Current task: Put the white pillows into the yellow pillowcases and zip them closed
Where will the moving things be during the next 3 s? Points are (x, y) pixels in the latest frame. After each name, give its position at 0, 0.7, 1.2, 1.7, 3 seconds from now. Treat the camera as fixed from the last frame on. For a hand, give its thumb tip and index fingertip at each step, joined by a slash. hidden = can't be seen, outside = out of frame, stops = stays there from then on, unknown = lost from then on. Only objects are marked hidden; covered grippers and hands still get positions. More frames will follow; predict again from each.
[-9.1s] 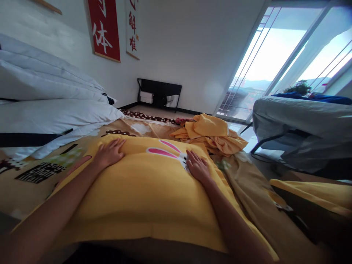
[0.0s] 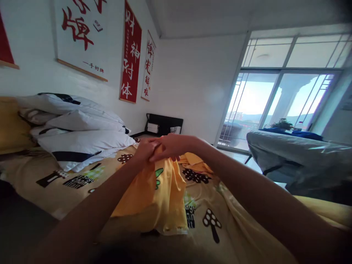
yellow zippered pillowcase: (154, 192) (151, 177) (163, 176) (161, 169) (163, 157)
right hand: (154, 162)/(167, 161) (193, 123)/(191, 127) (180, 110)/(182, 117) (193, 109)/(190, 113) (180, 101)/(179, 95)

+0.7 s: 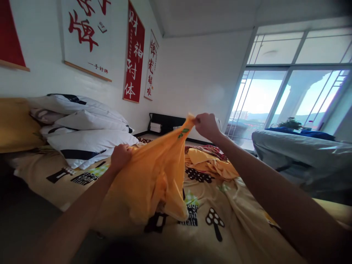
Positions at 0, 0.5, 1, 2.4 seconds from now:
yellow zippered pillowcase: (154, 175) (166, 174) (164, 168) (166, 156)
left hand: (130, 148)/(130, 151) (173, 141)/(169, 134) (137, 145)/(138, 147) (178, 102)/(180, 100)
right hand: (195, 122)/(194, 126) (182, 109)/(185, 116) (196, 108)/(193, 112) (182, 100)/(182, 94)

